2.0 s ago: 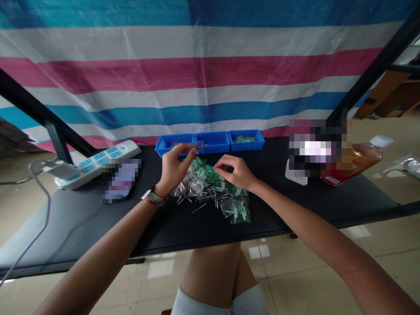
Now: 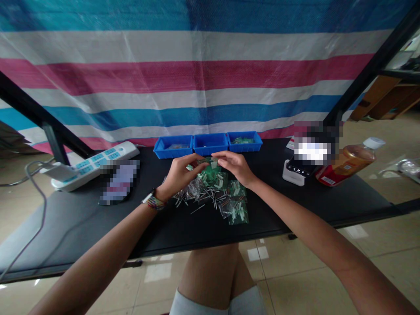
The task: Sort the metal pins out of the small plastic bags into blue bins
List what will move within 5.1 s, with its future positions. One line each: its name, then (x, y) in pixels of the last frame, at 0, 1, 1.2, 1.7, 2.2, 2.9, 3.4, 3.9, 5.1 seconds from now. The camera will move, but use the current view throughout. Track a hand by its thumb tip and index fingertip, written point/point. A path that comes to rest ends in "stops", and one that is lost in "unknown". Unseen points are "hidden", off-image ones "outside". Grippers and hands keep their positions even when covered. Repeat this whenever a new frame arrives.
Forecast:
small bag of green pieces: (213, 164) (211, 162) (213, 160) (240, 140) (243, 140) (243, 140) (243, 140) (243, 140) hidden
small bag of green pieces: hidden hidden hidden (220, 179) (219, 178) (212, 165) (215, 164) (210, 161) (243, 140)
left hand: (209, 165)/(207, 164) (211, 166)/(208, 158) (211, 165)/(208, 158) (208, 171)/(212, 168) (211, 178)/(216, 178) (210, 165)/(207, 168) (202, 166)/(216, 159) (210, 165)/(209, 166) (205, 173)/(212, 171)
right hand: (216, 161)/(212, 157) (212, 166)/(214, 164) (216, 160)/(219, 160) (240, 148)/(241, 140) (220, 182)/(222, 176) (218, 164)/(214, 161) (215, 166)/(215, 153) (215, 166)/(211, 155) (221, 178)/(209, 173)

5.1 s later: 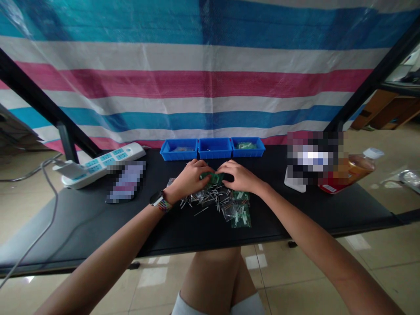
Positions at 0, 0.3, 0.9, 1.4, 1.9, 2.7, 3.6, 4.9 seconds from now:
small bag of green pieces: (217, 179) (217, 179) (217, 179) (216, 173) (220, 161) (217, 166) (211, 162) (246, 144)
left hand: (209, 176)/(215, 174) (210, 173)/(215, 170) (211, 171)/(214, 171) (211, 171)/(214, 170) (210, 173)/(216, 155) (214, 169)/(206, 176) (211, 165)/(206, 169) (212, 177)/(217, 173)
right hand: (224, 181)/(213, 176) (220, 178)/(216, 177) (221, 178)/(213, 175) (218, 175)/(220, 176) (226, 158)/(228, 163) (216, 172)/(220, 172) (222, 163)/(217, 159) (222, 180)/(214, 176)

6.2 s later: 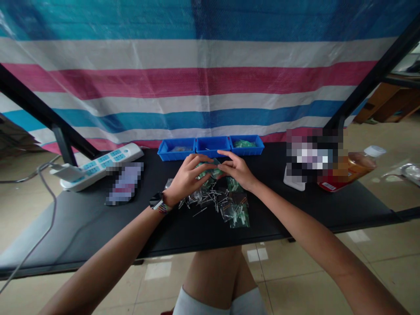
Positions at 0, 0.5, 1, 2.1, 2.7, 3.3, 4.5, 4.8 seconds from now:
small bag of green pieces: (216, 169) (211, 165) (215, 167) (245, 143) stops
small bag of green pieces: (234, 185) (234, 185) (234, 185) (234, 185) (232, 186) (221, 165) (215, 168) (214, 168)
left hand: (211, 173)/(218, 168) (212, 167)/(210, 171) (206, 168)/(215, 161) (208, 168)/(209, 171) (208, 174)/(213, 175) (212, 173)/(216, 158) (211, 170)/(213, 167) (213, 170)/(210, 158)
right hand: (217, 165)/(216, 152) (215, 170)/(216, 168) (217, 167)/(220, 169) (248, 148)/(250, 140) (235, 188)/(233, 179) (223, 168)/(223, 157) (222, 161)/(216, 162) (217, 167)/(217, 165)

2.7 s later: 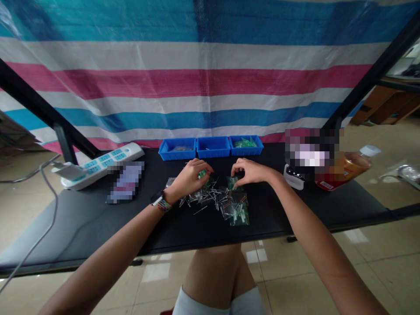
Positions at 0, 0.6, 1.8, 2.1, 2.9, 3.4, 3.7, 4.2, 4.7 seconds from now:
small bag of green pieces: (233, 183) (222, 162) (217, 165) (215, 165) (241, 142) (245, 143) stops
small bag of green pieces: (209, 181) (209, 181) (209, 181) (209, 181) (209, 181) (209, 181) (211, 171) (213, 166) (216, 166)
left hand: (209, 173)/(213, 174) (213, 172)/(216, 158) (211, 169)/(214, 166) (213, 168)/(211, 158) (206, 169)/(210, 167) (205, 175)/(209, 174) (209, 167)/(209, 165) (215, 172)/(208, 172) (207, 167)/(212, 160)
right hand: (236, 187)/(233, 178) (223, 167)/(224, 157) (223, 159)/(217, 162) (218, 166)/(217, 165) (238, 152)/(235, 143) (224, 170)/(218, 170) (217, 171)/(216, 165) (217, 167)/(218, 165) (218, 168)/(217, 159)

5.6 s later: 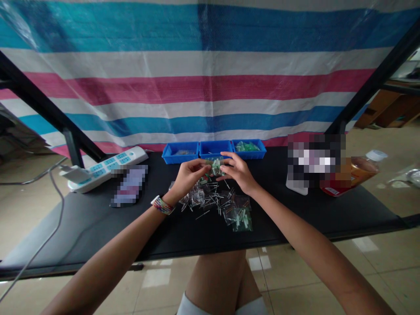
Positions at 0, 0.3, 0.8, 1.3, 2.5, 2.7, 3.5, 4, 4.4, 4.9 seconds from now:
small bag of green pieces: (216, 166) (232, 153) (244, 146) stops
thin metal pin: hidden hidden hidden (226, 181) (216, 168) (216, 168) (216, 167) (217, 167) (226, 151) hidden
left hand: (213, 168)/(213, 167) (212, 169)/(213, 168) (207, 174)/(212, 172) (207, 177)/(213, 177) (213, 168)/(212, 175) (212, 170)/(212, 170) (211, 168)/(209, 173) (209, 165)/(209, 174) (210, 172)/(212, 175) (212, 183)/(214, 184)
right hand: (220, 167)/(220, 157) (233, 152)/(236, 152) (243, 152)/(245, 145) (228, 186)/(231, 185) (218, 170)/(222, 169) (219, 167)/(221, 169) (219, 167)/(222, 169) (221, 167)/(225, 167) (229, 152)/(232, 154) (219, 176)/(218, 176)

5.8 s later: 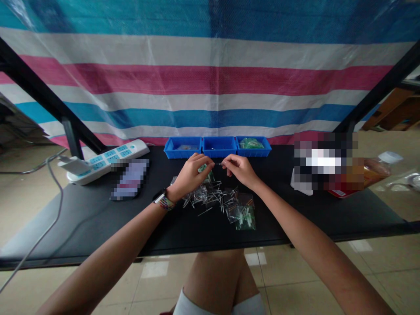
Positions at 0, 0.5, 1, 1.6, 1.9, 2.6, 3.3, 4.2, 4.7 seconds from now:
thin metal pin: hidden hidden hidden hidden hidden (218, 182) (217, 177) (218, 164) (218, 164)
right hand: (221, 162)/(222, 165) (222, 162)/(225, 163) (222, 164)/(226, 163) (228, 158)/(226, 155) (218, 183)/(217, 182) (222, 181)/(220, 182) (221, 176)/(221, 177) (220, 167)/(224, 164) (221, 161)/(224, 165)

